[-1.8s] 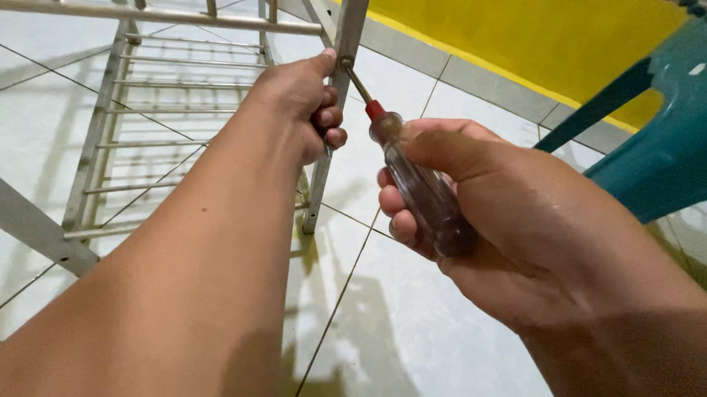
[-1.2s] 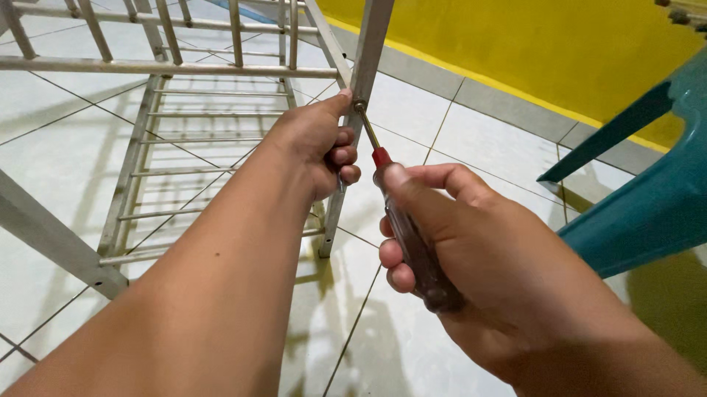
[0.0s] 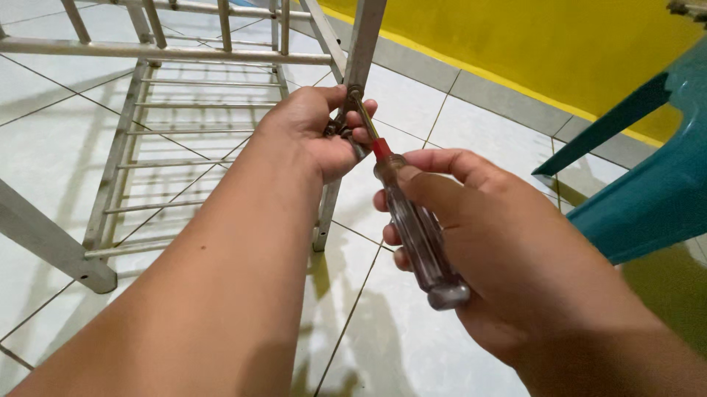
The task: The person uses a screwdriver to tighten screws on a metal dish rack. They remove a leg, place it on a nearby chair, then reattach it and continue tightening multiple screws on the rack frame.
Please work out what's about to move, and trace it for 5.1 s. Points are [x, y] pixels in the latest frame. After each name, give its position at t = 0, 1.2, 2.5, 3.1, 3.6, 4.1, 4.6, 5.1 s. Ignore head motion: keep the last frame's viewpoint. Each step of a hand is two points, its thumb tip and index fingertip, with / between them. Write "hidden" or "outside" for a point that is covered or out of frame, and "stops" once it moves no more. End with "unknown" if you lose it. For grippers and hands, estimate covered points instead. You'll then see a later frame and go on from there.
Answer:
clear-handled screwdriver: [400, 196] [399, 199] [392, 200] [395, 190] [395, 203] [400, 192] [388, 205] [397, 199]
right hand: [407, 174]/[400, 172] [384, 191]/[404, 188] [414, 187]/[398, 191] [414, 162]/[375, 183] [395, 179]/[389, 178] [408, 155]/[378, 176] [409, 188]/[386, 206] [417, 183]/[405, 189]

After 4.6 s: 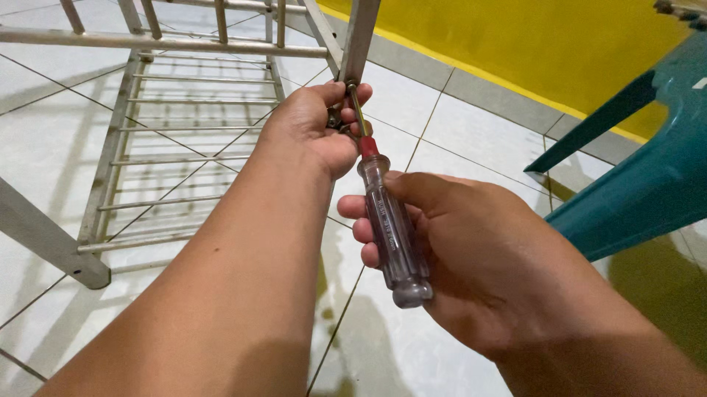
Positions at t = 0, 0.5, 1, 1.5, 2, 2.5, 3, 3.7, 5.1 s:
clear-handled screwdriver: [381, 196] [391, 190] [388, 191] [389, 194] [386, 189] [402, 180] [394, 169] [400, 185] [397, 184]
right hand: [403, 179]/[380, 197] [410, 174]/[398, 181] [405, 174]/[387, 192] [400, 177]/[385, 189] [411, 174]/[392, 190] [392, 196]/[408, 189] [384, 182]/[402, 170] [385, 169]/[405, 168] [384, 187]/[404, 174]

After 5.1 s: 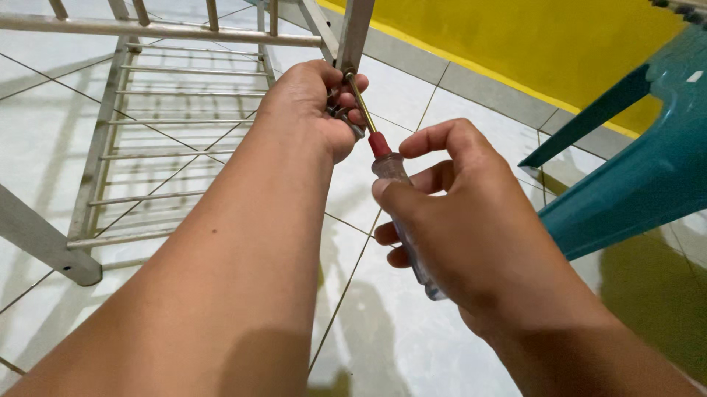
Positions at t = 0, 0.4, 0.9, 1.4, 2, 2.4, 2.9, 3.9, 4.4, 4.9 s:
clear-handled screwdriver: [393, 176] [402, 172] [412, 161] [405, 181] [399, 147] [390, 129] [384, 121] [382, 118] [382, 107] [397, 130]
metal screw: [349, 75] [350, 77] [346, 77] [351, 78] [349, 76] [349, 76] [350, 82] [354, 83] [356, 77] [379, 82]
bunch of metal screws: [344, 116] [345, 116] [343, 115] [345, 115] [339, 123] [335, 131] [329, 129] [343, 129] [332, 142] [330, 141]
metal rack shelf with curved dividers: [173, 8] [173, 8] [173, 8] [173, 8] [173, 8] [173, 8] [173, 8] [173, 8] [173, 8] [147, 0]
left hand: [337, 78]/[346, 74] [335, 78]/[347, 72] [335, 77]/[345, 74] [338, 82]/[348, 74] [337, 81]/[345, 84] [342, 84]/[339, 89] [330, 69]/[333, 82] [341, 75]/[350, 91] [340, 57]/[352, 87] [348, 42]/[358, 96]
right hand: [381, 179]/[401, 167] [387, 182]/[410, 158] [429, 138]/[378, 140] [382, 194]/[399, 165] [379, 105]/[373, 120] [371, 84]/[360, 109] [361, 82]/[351, 91] [364, 82]/[353, 87] [369, 75]/[362, 81] [390, 95]/[387, 102]

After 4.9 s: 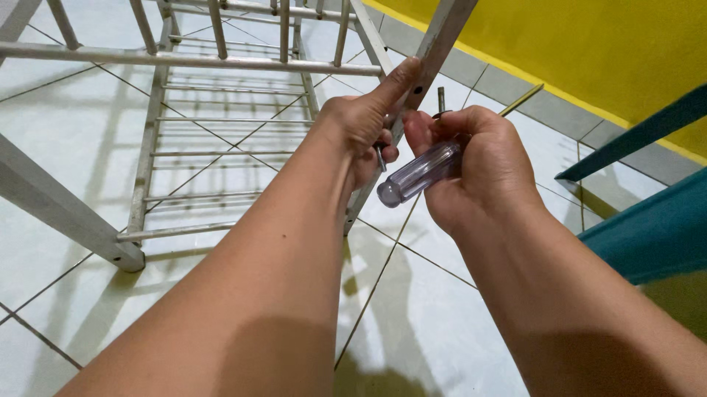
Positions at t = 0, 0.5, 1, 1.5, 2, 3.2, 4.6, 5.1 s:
clear-handled screwdriver: [453, 150] [448, 137] [447, 119] [441, 121] [450, 113] [489, 79] [463, 121] [464, 105]
metal screw: [441, 101] hidden hidden hidden [423, 123] hidden hidden hidden
bunch of metal screws: [380, 156] [380, 157] [368, 169] [364, 171] [384, 153] [410, 104] hidden [450, 80]
metal rack shelf with curved dividers: [217, 11] [216, 10] [226, 30] [226, 33] [222, 24] outside stops
left hand: [412, 58]/[411, 110] [424, 74]/[403, 118] [385, 78]/[389, 125] [367, 106]/[377, 122] [365, 130]/[383, 118] [379, 69]/[412, 64] outside outside
right hand: [450, 114]/[445, 121] [449, 89]/[438, 98] [439, 60]/[425, 89] [437, 56]/[421, 87] [448, 55]/[415, 83] [484, 14]/[453, 42] [469, 69]/[458, 71] [485, 64]/[452, 65]

